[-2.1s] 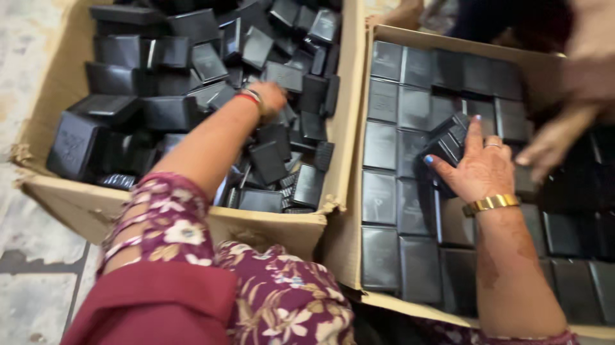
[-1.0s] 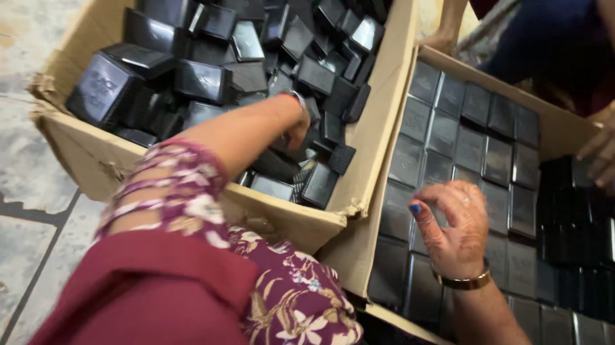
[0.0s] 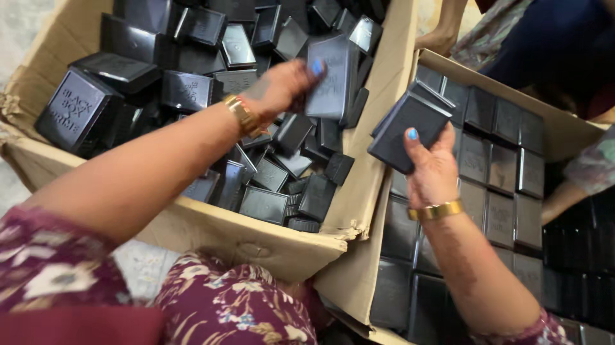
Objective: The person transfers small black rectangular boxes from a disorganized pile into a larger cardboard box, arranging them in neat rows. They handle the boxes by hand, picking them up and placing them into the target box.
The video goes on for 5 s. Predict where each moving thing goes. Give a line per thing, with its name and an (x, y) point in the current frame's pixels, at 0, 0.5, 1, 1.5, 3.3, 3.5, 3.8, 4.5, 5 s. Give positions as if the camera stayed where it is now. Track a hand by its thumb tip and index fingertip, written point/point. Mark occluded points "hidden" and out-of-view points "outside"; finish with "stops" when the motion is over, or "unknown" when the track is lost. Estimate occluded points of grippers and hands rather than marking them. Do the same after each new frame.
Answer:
stack of black plastic boxes: (409, 129) (479, 167) hidden hidden hidden hidden hidden hidden hidden
stack of black plastic boxes: hidden hidden hidden (392, 95) (548, 144) (554, 137) hidden hidden hidden
stack of black plastic boxes: hidden hidden hidden hidden (311, 177) (309, 201) (330, 130) (346, 110) (349, 108)
left hand: (334, 97)/(324, 96) (327, 122)/(334, 113) (312, 123)/(308, 113) (260, 127)/(277, 108) (334, 174)/(322, 171) (324, 214)/(314, 183) (344, 130)/(342, 97) (262, 92)/(256, 67) (354, 106)/(333, 66)
right hand: (415, 132)/(431, 111) (458, 172)/(507, 129) (423, 208)/(439, 163) (392, 109)/(390, 102) (609, 162)/(530, 174) outside/(554, 86) (518, 147)/(463, 125) (361, 104)/(357, 103) (374, 97)/(353, 91)

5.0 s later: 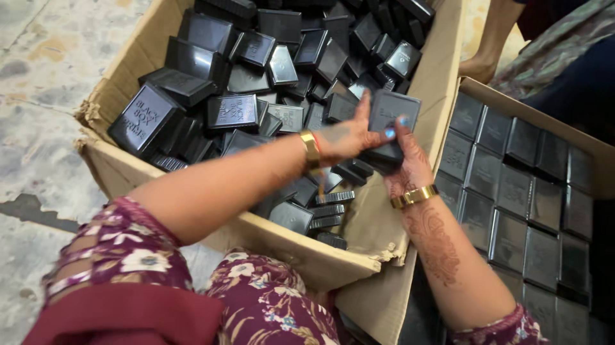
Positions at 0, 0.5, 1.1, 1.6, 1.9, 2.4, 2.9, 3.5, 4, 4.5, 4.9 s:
stack of black plastic boxes: (389, 132) (384, 129) (373, 123) (532, 132) (511, 171) (514, 176) (488, 175) stops
stack of black plastic boxes: hidden hidden hidden hidden hidden hidden hidden (297, 192) (291, 191) (295, 200) (298, 166)
left hand: (392, 130)/(372, 89) (253, 138)/(253, 107) (359, 91)/(363, 66) (593, 78)/(568, 103) (575, 139)/(559, 164) (528, 157)/(520, 160) (335, 177)/(336, 173) (284, 187)/(300, 177) (276, 188)/(290, 177) (293, 208)/(309, 183) (300, 173)/(310, 158)
right hand: (413, 122)/(391, 115) (407, 119)/(388, 116) (405, 123)/(386, 113) outside/(527, 95) (537, 142)/(503, 134) outside/(582, 211) (406, 330)/(421, 267) (343, 199)/(345, 188) (344, 228)/(322, 205) (353, 204)/(338, 197) (343, 213)/(334, 203)

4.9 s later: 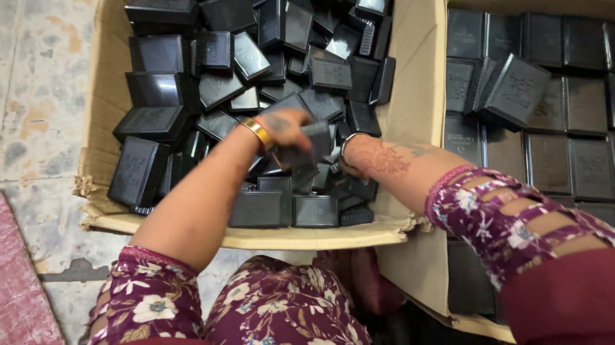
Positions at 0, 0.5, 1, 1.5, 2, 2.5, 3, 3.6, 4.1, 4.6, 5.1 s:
stack of black plastic boxes: (304, 149) (323, 79) (504, 106) (566, 131) (575, 131) (575, 131) (575, 131) (575, 131) (575, 131) hidden hidden
stack of black plastic boxes: hidden hidden hidden (304, 174) (380, 111) (378, 109) (390, 107) (392, 111) (401, 111) (521, 75) (537, 168)
black plastic box: hidden hidden hidden hidden hidden hidden (336, 105) (336, 105) (347, 88) hidden hidden
left hand: (308, 155)/(314, 135) (301, 65)/(326, 57) (357, 98)/(349, 50) (297, 162)/(308, 153) (316, 26)/(314, 11) (328, 78)/(327, 63) (288, 121)/(289, 91) (346, 99)/(309, 93) (348, 83)/(310, 89) (411, 123)/(398, 38) (427, 146)/(440, 78)
right hand: (365, 178)/(353, 169) (364, 71)/(370, 38) (479, 128)/outside (541, 141)/outside (382, 115)/(386, 91) (387, 113)/(397, 91) (395, 103)/(399, 84) (399, 112)/(400, 91) (406, 109)/(405, 87) (494, 97)/(504, 53) (506, 182)/(551, 73)

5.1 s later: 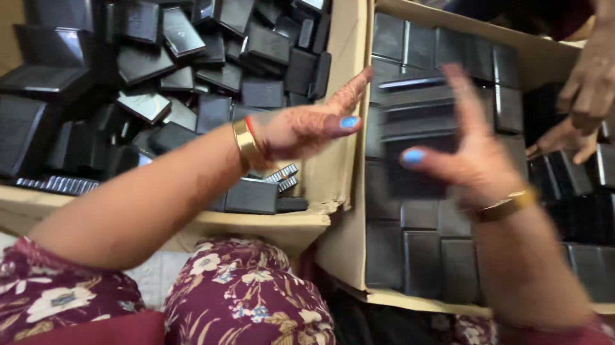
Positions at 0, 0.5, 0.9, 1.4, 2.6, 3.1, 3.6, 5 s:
stack of black plastic boxes: (423, 134) (471, 141) (474, 140) (474, 140) hidden hidden hidden hidden
stack of black plastic boxes: hidden (286, 185) (289, 124) (311, 93) (321, 97) (313, 101) (313, 105) (382, 68)
left hand: (344, 122)/(363, 69) (289, 187)/(292, 163) (299, 111)/(274, 70) (260, 101)/(270, 93) (244, 159)/(245, 145) (245, 165)/(247, 154) (225, 154)/(232, 152) (308, 85)/(299, 45)
right hand: (412, 161)/(448, 71) (453, 155)/(508, 101) (422, 146)/(481, 89) (296, 121)/(333, 77) (303, 124)/(339, 83) (301, 128)/(332, 90) (301, 131)/(332, 92) (379, 93)/(409, 87)

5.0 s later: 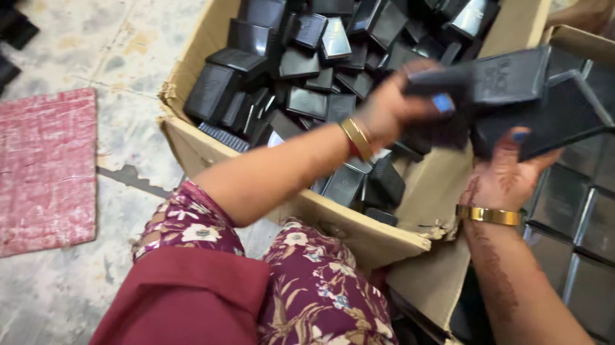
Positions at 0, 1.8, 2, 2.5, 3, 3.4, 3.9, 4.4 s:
stack of black plastic boxes: (533, 110) outside (595, 181) hidden hidden hidden hidden hidden
stack of black plastic boxes: hidden hidden hidden (324, 139) (339, 113) (358, 71) (329, 38) (331, 39)
left hand: (439, 110)/(441, 70) (416, 153)/(424, 145) (341, 186)/(365, 177) (321, 135)/(327, 120) (333, 127)/(340, 112) (355, 66)/(351, 38) (325, 21)/outside (327, 23)/(316, 7)
right hand: (518, 136)/(559, 138) (608, 193)/(547, 141) outside/(585, 188) (444, 169)/(439, 148) (401, 183)/(375, 179) (380, 89)/(371, 71) (360, 134)/(359, 129) (355, 143)/(355, 121)

